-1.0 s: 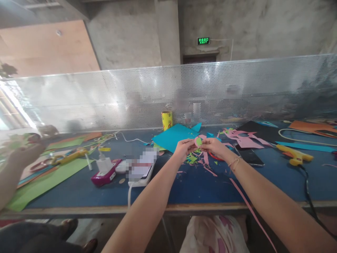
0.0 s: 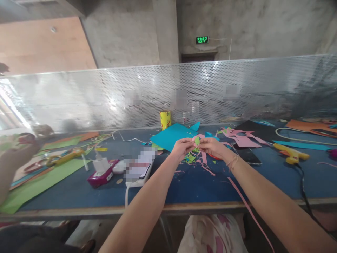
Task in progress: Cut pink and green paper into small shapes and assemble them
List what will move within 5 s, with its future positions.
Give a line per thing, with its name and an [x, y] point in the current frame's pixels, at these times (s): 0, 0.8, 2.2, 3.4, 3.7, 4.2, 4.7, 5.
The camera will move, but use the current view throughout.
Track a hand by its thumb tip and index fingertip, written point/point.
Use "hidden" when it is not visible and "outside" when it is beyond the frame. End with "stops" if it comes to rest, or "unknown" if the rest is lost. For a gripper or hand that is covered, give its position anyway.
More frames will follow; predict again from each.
left hand: [195, 142]/[194, 141] [194, 139]/[193, 140] [196, 140]/[195, 140] [190, 137]/[189, 140] [191, 138]/[190, 138] stops
right hand: [197, 147]/[197, 145] [197, 144]/[197, 143] [194, 144]/[195, 143] [202, 136]/[200, 137] [201, 137]/[200, 133] [199, 140]/[196, 142] [197, 143]/[195, 143] [195, 144]/[192, 144]

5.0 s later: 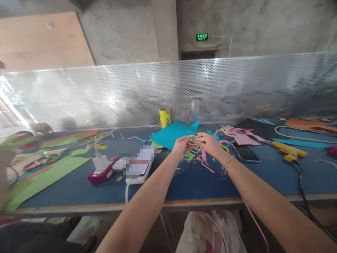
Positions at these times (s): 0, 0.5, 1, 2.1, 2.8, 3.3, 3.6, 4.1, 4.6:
left hand: [191, 138]/[193, 139] [192, 137]/[194, 139] [196, 137]/[195, 139] [198, 141]/[195, 140] [199, 142]/[196, 141] [196, 140]/[194, 140] [196, 140]/[194, 140] [194, 137]/[193, 140] [175, 141]/[166, 136]
right hand: [194, 142]/[191, 142] [196, 141]/[197, 144] [196, 139]/[199, 143] [198, 139]/[198, 138] [198, 137]/[199, 140] [199, 137]/[197, 139] [198, 139]/[196, 137] [197, 141]/[197, 140] [198, 143]/[199, 142]

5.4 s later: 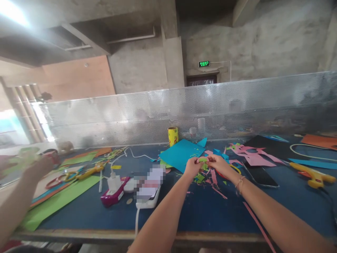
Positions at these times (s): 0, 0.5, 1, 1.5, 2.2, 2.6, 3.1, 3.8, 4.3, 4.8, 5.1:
right hand: [205, 163]/[205, 162] [206, 165]/[207, 165] [205, 162]/[206, 164] [206, 161]/[207, 164] [206, 163]/[206, 162] [206, 162]/[206, 163] [206, 162]/[207, 163] [204, 163]/[212, 165] stops

